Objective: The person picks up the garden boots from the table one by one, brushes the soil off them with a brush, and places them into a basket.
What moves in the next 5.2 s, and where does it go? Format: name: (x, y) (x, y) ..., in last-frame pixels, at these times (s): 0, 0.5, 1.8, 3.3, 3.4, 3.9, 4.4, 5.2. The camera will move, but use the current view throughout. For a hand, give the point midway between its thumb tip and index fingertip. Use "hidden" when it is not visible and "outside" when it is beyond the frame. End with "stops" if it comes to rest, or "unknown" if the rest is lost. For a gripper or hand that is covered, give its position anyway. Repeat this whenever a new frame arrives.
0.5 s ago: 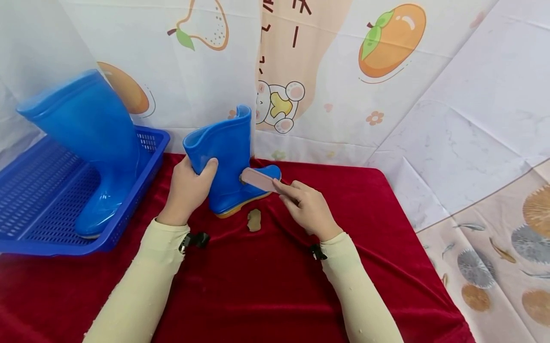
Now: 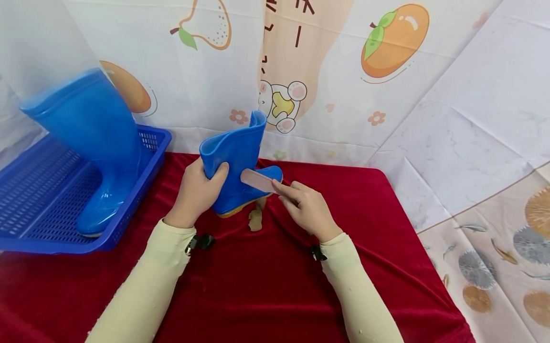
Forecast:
pink cleaning brush: (265, 184) (276, 187) (262, 188) (268, 186) (269, 189) (262, 187) (270, 189) (286, 174)
left hand: (221, 159) (215, 155) (233, 167) (231, 165) (229, 164) (231, 165) (229, 164) (227, 166)
right hand: (274, 191) (282, 193) (272, 200) (275, 201) (276, 203) (271, 204) (277, 203) (292, 195)

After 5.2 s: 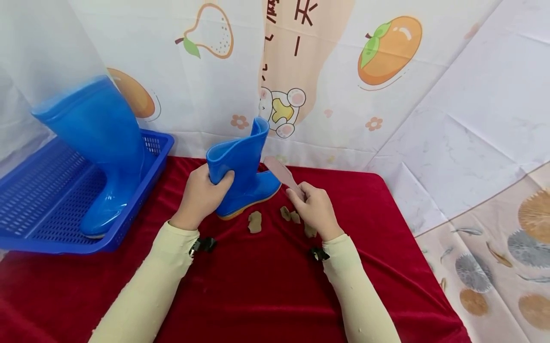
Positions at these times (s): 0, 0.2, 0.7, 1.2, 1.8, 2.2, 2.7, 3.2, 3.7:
pink cleaning brush: (285, 177) (290, 171) (289, 171) (288, 175) (331, 205) (337, 215) (336, 225) hidden hidden
right hand: (291, 198) (295, 194) (296, 194) (294, 197) (340, 225) (344, 237) (334, 222) (299, 189) (302, 194)

